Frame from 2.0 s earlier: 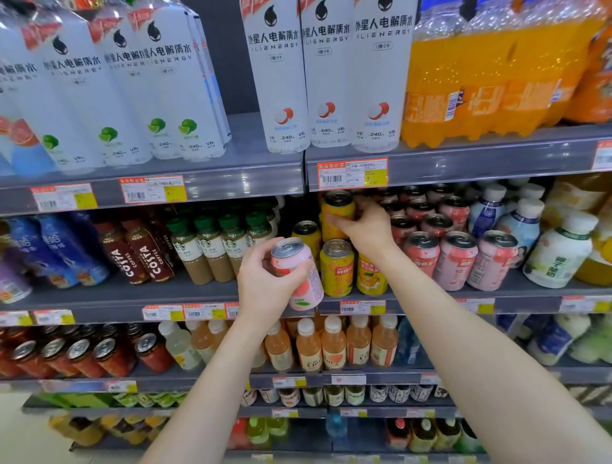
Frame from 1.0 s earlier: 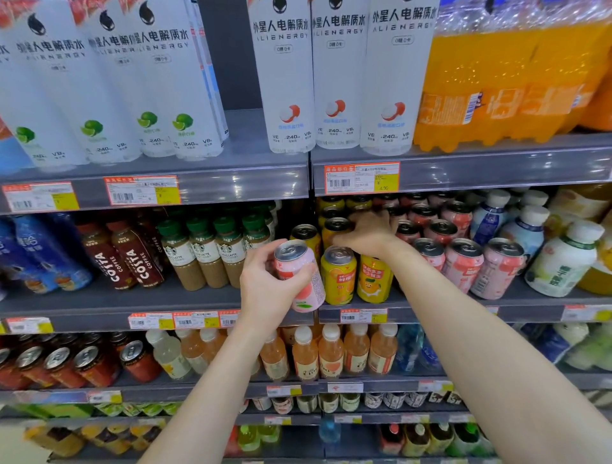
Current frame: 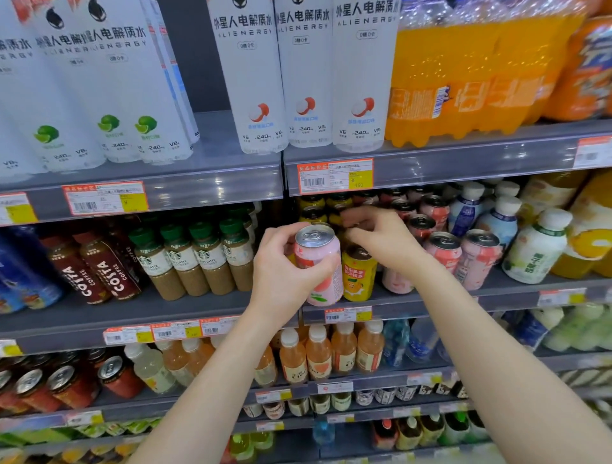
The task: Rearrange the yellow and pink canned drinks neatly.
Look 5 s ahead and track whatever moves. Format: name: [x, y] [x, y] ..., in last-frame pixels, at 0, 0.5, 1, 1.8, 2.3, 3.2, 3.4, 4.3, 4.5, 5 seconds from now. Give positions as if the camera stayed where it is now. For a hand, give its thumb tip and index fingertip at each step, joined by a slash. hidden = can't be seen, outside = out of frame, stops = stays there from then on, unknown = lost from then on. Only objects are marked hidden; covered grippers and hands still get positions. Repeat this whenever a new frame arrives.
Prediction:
pink drink can: [319, 265] [420, 244] [477, 213] [476, 203] [467, 210] [453, 219] [450, 221] stops
pink drink can: [443, 252] [443, 252] [443, 252] [443, 252] [443, 252] [443, 252] [443, 252] [441, 263] [439, 264] [432, 264]
left hand: [333, 256]/[312, 224] [452, 231]/[415, 201] [473, 217]/[459, 194] [481, 207]/[458, 189] [463, 219]/[454, 200] [458, 228]/[439, 222] [455, 228]/[442, 221] [468, 254]/[444, 232] [459, 259]/[444, 235] [458, 258]/[439, 234]
right hand: [349, 233]/[342, 215] [421, 253]/[424, 224] [486, 210]/[490, 188] [488, 206]/[489, 191] [471, 214]/[473, 198] [457, 231]/[455, 221] [459, 230]/[456, 223] [478, 269]/[476, 237] [472, 276]/[474, 245] [465, 281]/[473, 245]

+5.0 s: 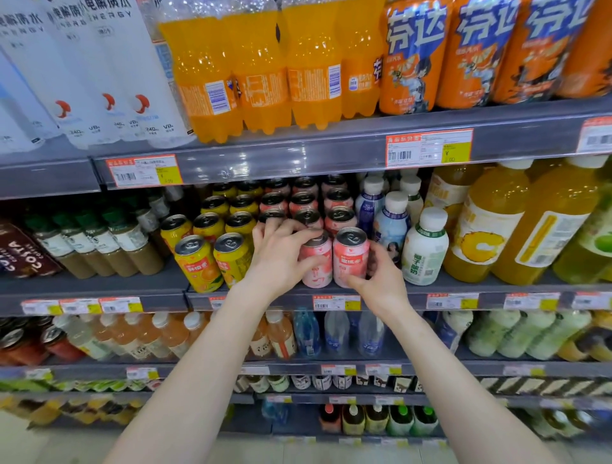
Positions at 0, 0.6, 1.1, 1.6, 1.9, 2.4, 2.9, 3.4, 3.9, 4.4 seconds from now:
pink drink can: [317, 259] [316, 257] [316, 257] [316, 257] [316, 257] [310, 259] stops
pink drink can: hidden [282, 259] [280, 259] [275, 259] [274, 259] [276, 276] [274, 260] stops
left hand: [326, 255]/[318, 229] [294, 257]/[280, 224] [281, 253]/[277, 229] [274, 253]/[270, 231] [274, 253]/[271, 228] [315, 254]/[310, 226] [290, 258]/[277, 223] [304, 266]/[289, 222] [310, 263]/[302, 227] [228, 256]/[221, 228]
right hand: [342, 278]/[362, 242] [340, 269]/[361, 245] [315, 265]/[372, 225] [304, 266]/[371, 227] [324, 272]/[358, 239] [335, 273]/[354, 242] [334, 271]/[358, 247] [334, 272]/[355, 248] [334, 274]/[354, 248] [292, 278]/[299, 274]

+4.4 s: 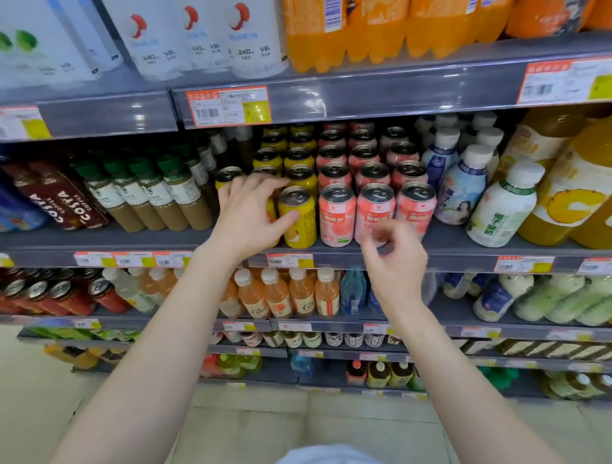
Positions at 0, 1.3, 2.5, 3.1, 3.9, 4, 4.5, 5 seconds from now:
yellow drink can: [297, 217] [275, 216] [287, 217] [289, 218] [293, 216] [293, 216] [297, 216] [299, 215]
left hand: [297, 211]/[286, 180] [261, 232]/[247, 202] [260, 233]/[249, 203] [259, 232]/[248, 201] [266, 234]/[245, 203] stops
right hand: [367, 234]/[375, 231] [286, 235]/[308, 223] [288, 238]/[315, 225] [282, 237]/[314, 224] [284, 239]/[312, 230] [283, 238]/[309, 232] [287, 238]/[312, 232] [289, 237]/[312, 232]

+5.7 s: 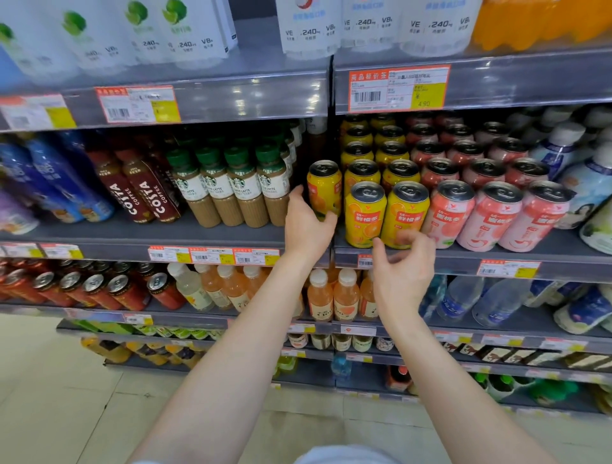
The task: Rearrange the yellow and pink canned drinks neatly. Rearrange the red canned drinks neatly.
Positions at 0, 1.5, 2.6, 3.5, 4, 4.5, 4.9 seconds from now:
yellow drink can: [325, 188] [321, 208] [323, 214] [323, 214] hidden hidden hidden
left hand: [330, 212]/[303, 186] [337, 225]/[305, 204] [268, 314]/[257, 295] [66, 346]/[61, 336] [86, 316]/[83, 307] [105, 302]/[104, 285] [106, 309]/[111, 285]
right hand: [379, 242]/[398, 238] [355, 231]/[377, 227] [311, 308]/[308, 304] [122, 330]/[141, 310] [136, 310]/[158, 302] [140, 300]/[174, 290] [148, 299]/[179, 285]

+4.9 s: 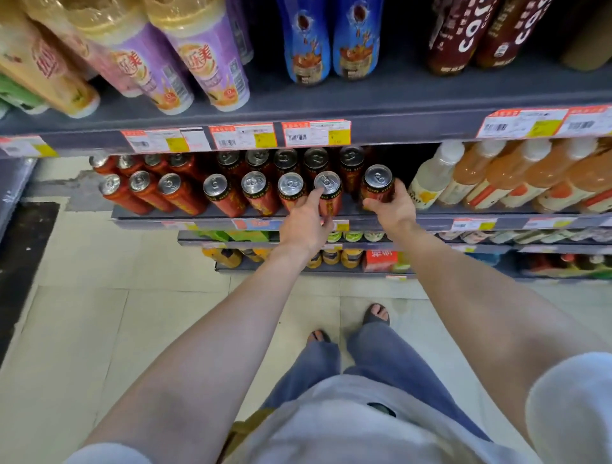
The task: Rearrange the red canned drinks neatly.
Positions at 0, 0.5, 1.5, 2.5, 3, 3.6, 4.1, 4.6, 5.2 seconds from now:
red drink can: [377, 187] [366, 188] [359, 191] stops
left hand: [329, 216]/[320, 185] [320, 206]/[320, 184] [318, 212]/[320, 183] [332, 199]/[320, 172] [329, 196]/[324, 172] [322, 194]/[325, 170] [288, 200]/[284, 172] [254, 202]/[247, 174] [259, 202]/[251, 170]
right hand: [361, 201]/[385, 181] [351, 209]/[371, 184] [349, 208]/[371, 187] [351, 213]/[371, 192] [347, 214]/[370, 188] [352, 211]/[370, 195] [345, 218]/[349, 217] [296, 205]/[305, 192] [284, 201]/[298, 178]

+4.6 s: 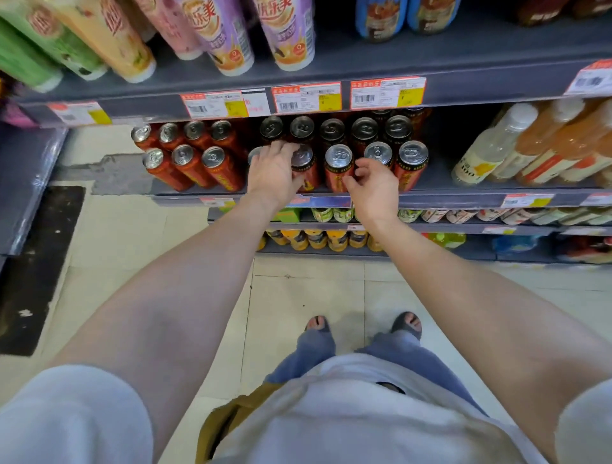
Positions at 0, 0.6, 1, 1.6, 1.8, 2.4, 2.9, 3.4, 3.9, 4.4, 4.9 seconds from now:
red drink can: [255, 158] [255, 158] [255, 158] [255, 158] [255, 158] [255, 158] [255, 158] [255, 158] [271, 169] [273, 168] [277, 168]
left hand: [302, 175]/[294, 146] [306, 175]/[297, 142] [304, 167]/[306, 147] [302, 172]/[308, 147] [313, 169]/[297, 153] [318, 171]/[304, 151] [306, 170]/[309, 141] [304, 171]/[306, 140] [251, 150]/[249, 142] [271, 168]/[255, 156] [274, 170]/[261, 153]
right hand: [347, 177]/[355, 164] [331, 174]/[345, 151] [340, 172]/[346, 148] [342, 172]/[347, 154] [343, 172]/[347, 158] [341, 172]/[346, 152] [345, 173]/[350, 148] [341, 175]/[348, 149] [298, 180]/[302, 171] [302, 175]/[317, 162] [309, 173]/[321, 158]

